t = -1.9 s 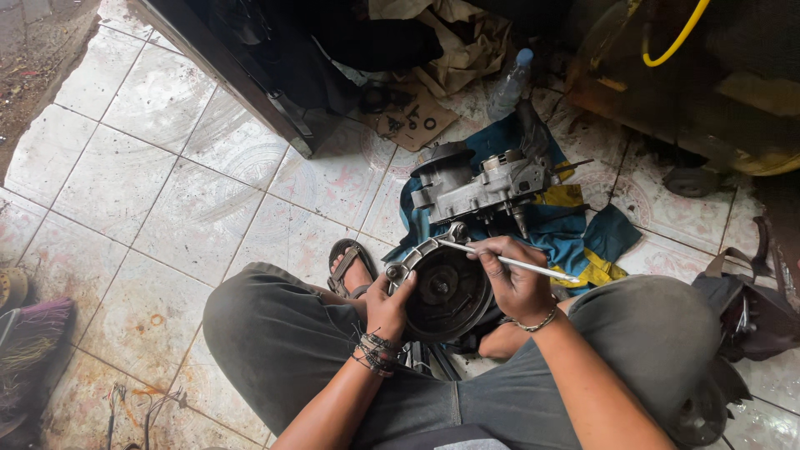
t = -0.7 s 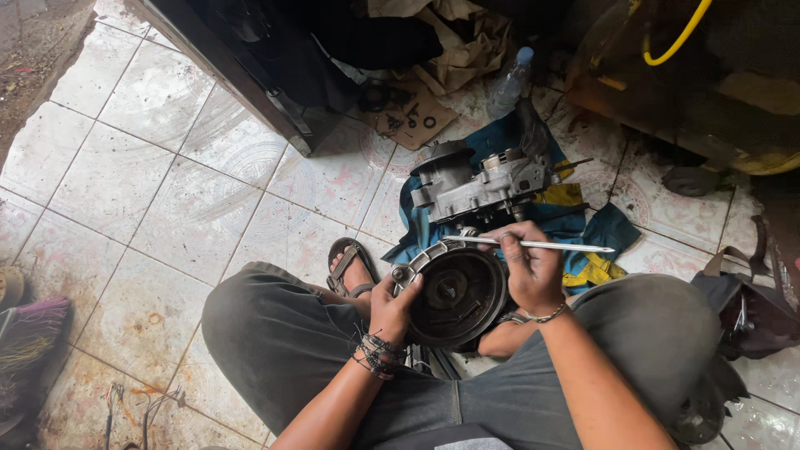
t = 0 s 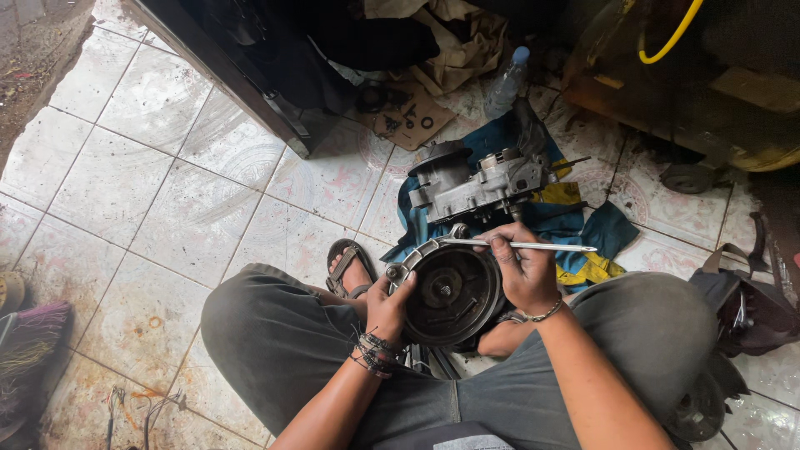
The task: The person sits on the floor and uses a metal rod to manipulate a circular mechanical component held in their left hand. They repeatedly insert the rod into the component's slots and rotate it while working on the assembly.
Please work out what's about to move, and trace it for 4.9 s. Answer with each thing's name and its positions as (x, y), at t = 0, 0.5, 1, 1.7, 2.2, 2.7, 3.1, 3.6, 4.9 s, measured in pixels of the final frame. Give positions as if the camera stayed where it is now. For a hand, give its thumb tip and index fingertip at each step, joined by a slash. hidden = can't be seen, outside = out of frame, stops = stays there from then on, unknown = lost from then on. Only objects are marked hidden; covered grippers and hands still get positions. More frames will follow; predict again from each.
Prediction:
round metal housing with ribbed rim: (445, 289) (444, 286) (446, 290) (445, 289) (446, 290) (450, 295) (457, 300) (455, 301) (448, 292)
long silver metal rod: (519, 245) (520, 248) (523, 247) (517, 250) (520, 237) (538, 220) (530, 217) (547, 227) (541, 222)
right hand: (498, 233)/(488, 241) (494, 236)/(485, 243) (497, 234)/(487, 242) (492, 238)/(485, 246) (500, 229)/(486, 238) (525, 214)/(512, 222) (524, 211)/(512, 221) (531, 222)/(520, 232) (541, 212)/(528, 221)

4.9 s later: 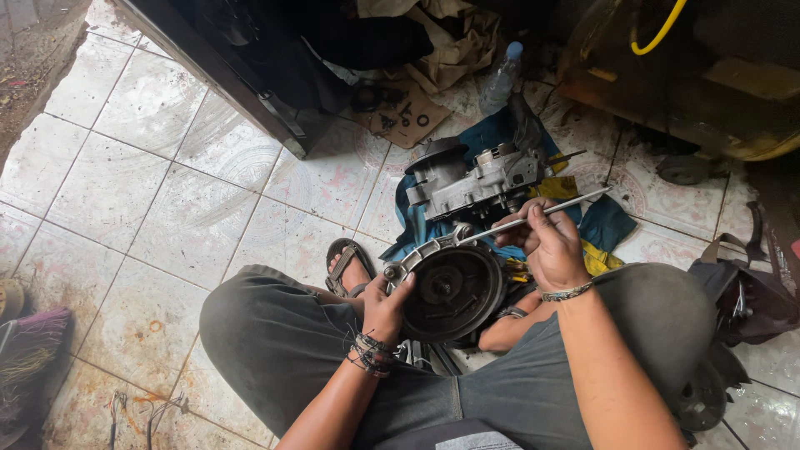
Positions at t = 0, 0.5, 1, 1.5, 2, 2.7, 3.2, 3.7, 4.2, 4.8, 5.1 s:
round metal housing with ribbed rim: (445, 288) (408, 267) (402, 264) (403, 266) (410, 263) (412, 264) (443, 274) (460, 288) (457, 285) stops
long silver metal rod: (535, 215) (518, 224) hidden hidden hidden (522, 265) (556, 228) (566, 246) (556, 252) (540, 268) (517, 285)
left hand: (416, 273)/(412, 273) (388, 263)/(378, 260) (384, 254)/(374, 260) (384, 255)/(371, 257) (392, 253)/(381, 259) (391, 254)/(383, 257) (416, 262)/(411, 261) (438, 275)/(432, 273) (432, 273)/(428, 266) stops
right hand: (535, 205)/(523, 215) (503, 221)/(502, 233) (481, 256)/(480, 256) (484, 253)/(483, 247) (463, 295)/(462, 291) (521, 267)/(503, 274) (581, 221)/(540, 219) (569, 241)/(544, 258) (503, 244)/(496, 242) (488, 251)/(482, 249) (472, 261)/(463, 264)

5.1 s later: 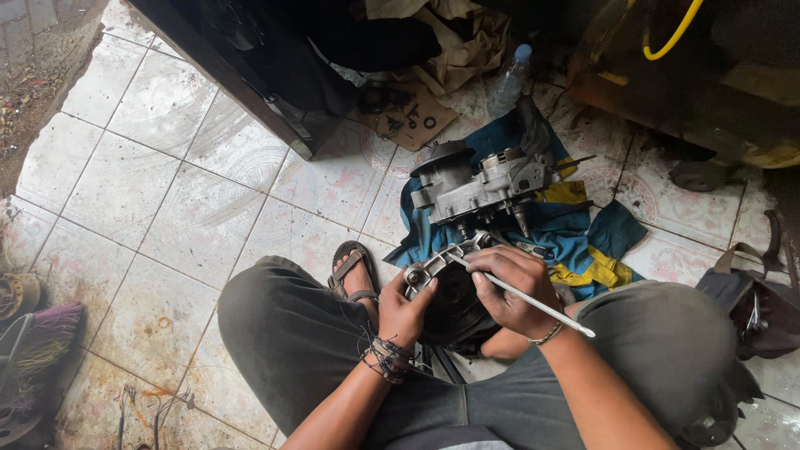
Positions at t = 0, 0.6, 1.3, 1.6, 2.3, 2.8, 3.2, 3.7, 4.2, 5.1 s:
long silver metal rod: (520, 294) (519, 289) (531, 275) (532, 273) (522, 279) (516, 282) (519, 283) (523, 279) (526, 280) (530, 275)
right hand: (475, 268)/(465, 271) (473, 260)/(465, 265) (484, 254)/(475, 258) (483, 255)/(474, 257) (478, 255)/(471, 259) (475, 257)/(473, 265) (474, 257)/(467, 264) (476, 257)/(468, 261) (475, 260)/(466, 264) (482, 255)/(472, 258)

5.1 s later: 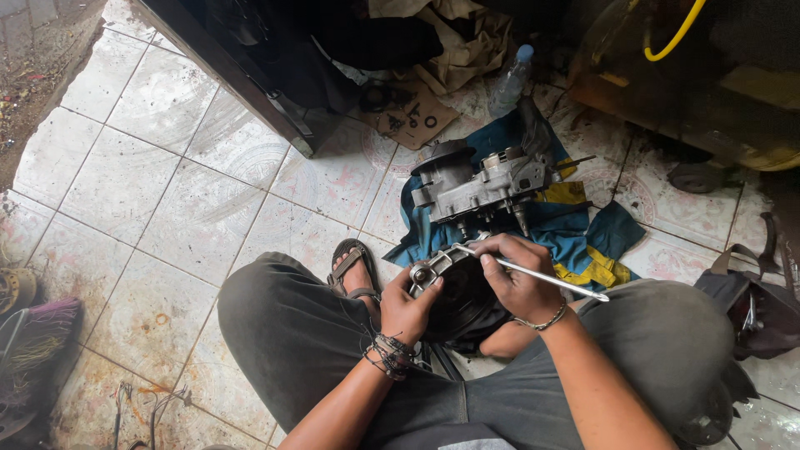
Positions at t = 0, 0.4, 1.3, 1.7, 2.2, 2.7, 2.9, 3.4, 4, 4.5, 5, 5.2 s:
long silver metal rod: (531, 273) (546, 269) (549, 259) (522, 274) (530, 267) (534, 250) (546, 249) (545, 251) (548, 246) (548, 241) (552, 238) (544, 243)
right hand: (483, 252)/(473, 256) (490, 253)/(481, 259) (495, 250)/(485, 248) (471, 254)/(463, 257) (481, 249)/(472, 245) (484, 245)/(474, 241) (492, 244)/(484, 240) (486, 250)/(477, 246) (493, 250)/(484, 247) (497, 244)/(488, 243) (501, 244)/(495, 243) (493, 246)/(484, 246)

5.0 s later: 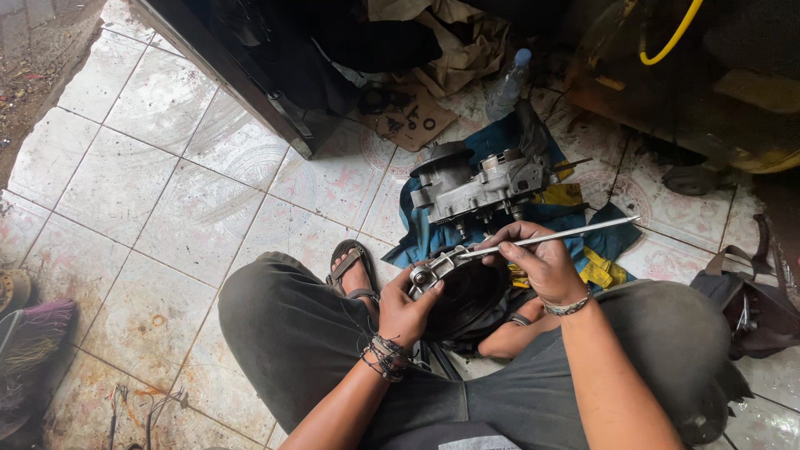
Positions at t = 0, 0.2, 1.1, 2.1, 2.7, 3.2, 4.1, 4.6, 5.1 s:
long silver metal rod: (550, 236) (543, 241) (524, 276) (524, 273) (528, 268) (537, 244) (537, 247) (539, 241) (546, 236)
right hand: (501, 243)/(494, 242) (492, 245)/(483, 245) (474, 251)/(463, 249) (469, 251)/(458, 249) (476, 249)/(462, 241) (487, 239)/(475, 229) (482, 245)/(473, 234) (489, 244)/(479, 228) (495, 240)/(487, 223)

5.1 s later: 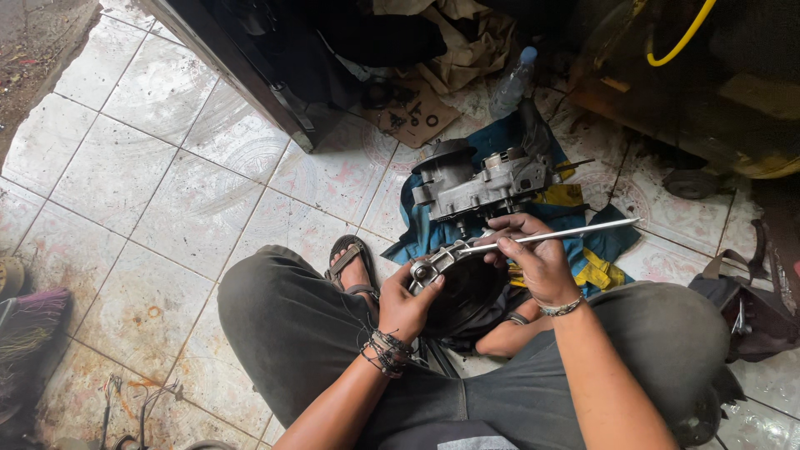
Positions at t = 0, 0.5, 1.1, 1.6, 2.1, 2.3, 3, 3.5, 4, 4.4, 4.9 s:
round metal housing with ribbed rim: (459, 284) (459, 284) (460, 283) (453, 281) (448, 274) (449, 276) (445, 274) (449, 277) (453, 283) (461, 289) (467, 290)
long silver metal rod: (550, 235) (555, 239) (559, 248) (498, 304) (534, 277) (521, 289) (523, 259) (518, 273) (532, 254) (558, 246) (558, 239)
left hand: (444, 278)/(430, 256) (444, 277)/(430, 257) (445, 278)/(430, 259) (444, 272)/(427, 254) (436, 271)/(418, 255) (436, 273)/(419, 254) (434, 269)/(414, 254) (437, 273)/(421, 258) (440, 273)/(427, 261) (447, 280)/(438, 258) (451, 282)/(445, 267)
right hand: (499, 238)/(491, 221) (500, 238)/(493, 222) (499, 239)/(491, 229) (465, 261)/(453, 255) (482, 245)/(470, 237) (475, 252)/(462, 242) (471, 242)/(462, 235) (465, 248)/(454, 240) (476, 246)/(466, 235) (498, 244)/(491, 226) (500, 248)/(491, 226)

